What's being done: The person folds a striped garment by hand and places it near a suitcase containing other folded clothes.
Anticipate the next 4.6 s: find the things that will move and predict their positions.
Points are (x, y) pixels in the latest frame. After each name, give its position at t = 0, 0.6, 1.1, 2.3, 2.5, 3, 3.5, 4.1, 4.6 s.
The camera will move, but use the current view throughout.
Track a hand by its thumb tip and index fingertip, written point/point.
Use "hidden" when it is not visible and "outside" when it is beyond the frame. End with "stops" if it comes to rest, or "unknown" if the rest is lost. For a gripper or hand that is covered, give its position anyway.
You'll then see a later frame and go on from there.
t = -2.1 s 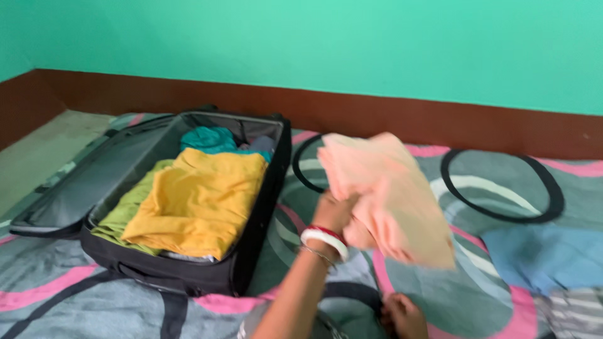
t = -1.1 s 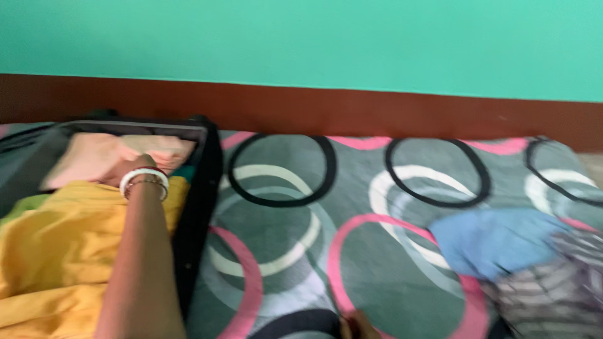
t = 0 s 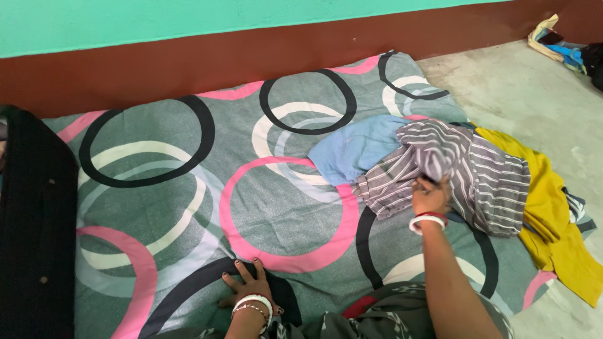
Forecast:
grey striped garment: (443, 174) (315, 231) (293, 229) (260, 232) (256, 233) (245, 238) (257, 230) (264, 229) (256, 226)
left hand: (284, 311)/(256, 258) (232, 220)/(236, 235) (252, 236)/(224, 220) (268, 239)/(268, 235) (277, 239)/(273, 234) (275, 262)/(282, 223) (233, 239)/(221, 230) (249, 274)/(248, 237) (283, 227)/(276, 231)
right hand: (414, 183)/(420, 178) (285, 304)/(274, 298) (329, 229)/(337, 226) (293, 240)/(294, 229) (296, 233)/(298, 230) (297, 234)/(295, 229) (328, 212)/(327, 205) (303, 240)/(300, 222) (293, 239)/(296, 213)

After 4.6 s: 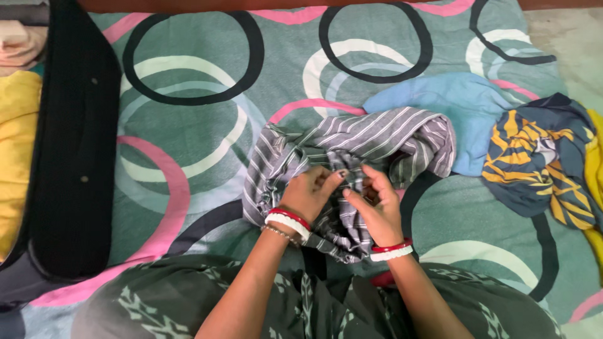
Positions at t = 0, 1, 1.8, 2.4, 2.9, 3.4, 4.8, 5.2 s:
grey striped garment: (344, 168) (332, 168) (331, 170) (330, 170) (334, 176) (335, 180) (326, 176) (331, 182)
left hand: (345, 179)/(332, 181) (333, 188)/(329, 186) (320, 176)/(318, 172) (329, 190)/(334, 187) (253, 227)/(234, 199) (296, 194)/(286, 176) (321, 222)/(311, 176) (306, 191)/(284, 148)
right hand: (349, 194)/(357, 168) (356, 180)/(355, 167) (361, 178)/(358, 166) (362, 202)/(343, 184) (371, 211)/(359, 193) (361, 216)/(348, 194) (336, 204)/(333, 183) (386, 183)/(390, 168)

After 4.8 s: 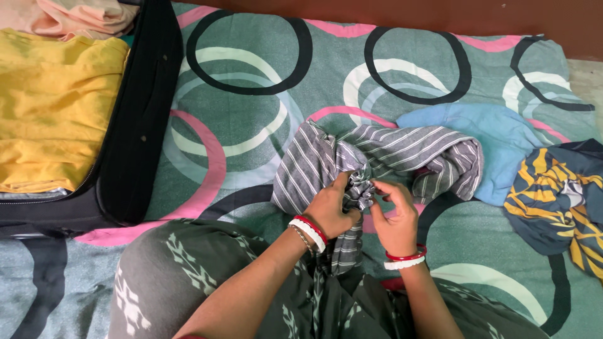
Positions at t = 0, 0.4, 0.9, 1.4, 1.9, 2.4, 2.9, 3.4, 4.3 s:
grey striped garment: (367, 174) (371, 179) (354, 175) (349, 182) (366, 195) (395, 203) (383, 178) (367, 179) (358, 169)
left hand: (356, 213)/(353, 172) (350, 182)/(338, 142) (268, 131)/(252, 123) (319, 160)/(329, 155) (381, 327)/(384, 326) (374, 311)/(375, 317) (245, 116)/(251, 115) (278, 124)/(266, 118) (257, 121)/(244, 113)
right hand: (373, 200)/(374, 180) (419, 190)/(426, 176) (417, 234)/(412, 217) (383, 188)/(376, 190) (384, 180)/(369, 185) (438, 175)/(424, 168) (507, 169)/(530, 167) (389, 193)/(404, 191) (352, 222)/(353, 219)

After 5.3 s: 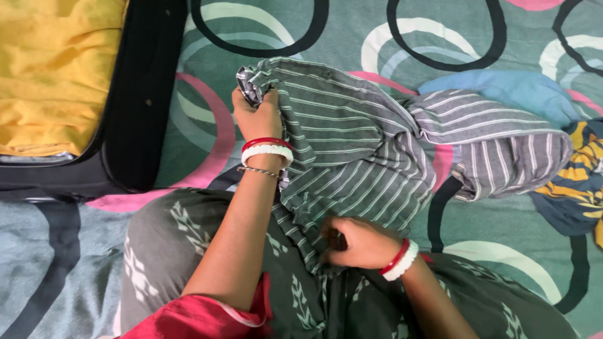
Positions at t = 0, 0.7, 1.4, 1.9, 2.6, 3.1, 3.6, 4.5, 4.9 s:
grey striped garment: (382, 151) (385, 152) (383, 151) (398, 152) (399, 149) (398, 147) (398, 149) (401, 150) (400, 154)
left hand: (272, 89)/(257, 80) (265, 88)/(252, 81) (268, 88)/(255, 80) (342, 141)/(355, 107) (394, 197)/(397, 179) (395, 188)/(390, 176) (383, 194)/(386, 185) (387, 191)/(382, 185) (381, 203)/(376, 204)
right hand: (328, 259)/(330, 237) (325, 287)/(321, 238) (421, 214)/(422, 211) (409, 201)/(409, 205) (431, 178)/(427, 189) (411, 175)/(406, 181) (399, 178)/(398, 185) (393, 179)/(392, 187) (386, 189)/(388, 196)

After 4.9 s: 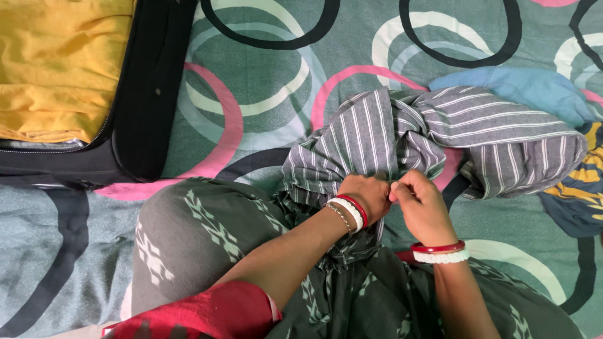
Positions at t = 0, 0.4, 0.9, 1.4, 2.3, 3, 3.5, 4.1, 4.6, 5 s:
grey striped garment: (410, 151) (404, 150) (406, 148) (407, 151) (413, 148) (417, 154) (424, 149) (429, 149) (428, 153) (422, 157)
left hand: (389, 199)/(383, 200) (388, 188)/(377, 185) (391, 186)/(380, 178) (375, 147)/(379, 143) (375, 161)/(369, 129) (352, 119)/(345, 91) (379, 166)/(384, 137) (371, 171)/(384, 160) (356, 173)/(362, 149) (320, 167)/(313, 170)
right hand: (395, 185)/(396, 192) (432, 181)/(430, 192) (428, 168)/(426, 171) (424, 213)/(409, 189) (379, 197)/(380, 184) (339, 279)/(329, 223) (387, 201)/(393, 176) (389, 190)/(410, 159) (388, 196)/(399, 160) (373, 217)/(390, 184)

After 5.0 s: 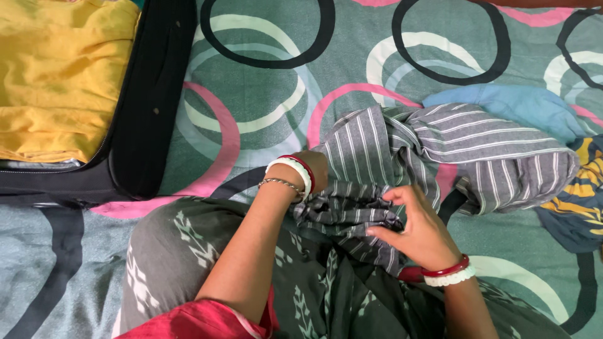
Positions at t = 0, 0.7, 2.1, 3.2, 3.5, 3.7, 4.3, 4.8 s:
grey striped garment: (416, 169) (406, 170) (417, 185) (445, 184) (452, 179) (451, 178) (449, 178) (444, 168)
left hand: (316, 181)/(309, 184) (335, 207)/(332, 174) (318, 214)/(296, 177) (304, 158)/(285, 154) (307, 158)/(296, 155) (308, 158)/(296, 154) (315, 177)/(294, 154) (368, 242)/(395, 170)
right hand: (370, 231)/(386, 197) (341, 268)/(342, 248) (394, 202)/(409, 193) (400, 245)/(410, 240) (401, 250)/(392, 242) (379, 266)/(393, 241) (391, 232)/(423, 196) (380, 238)/(410, 191)

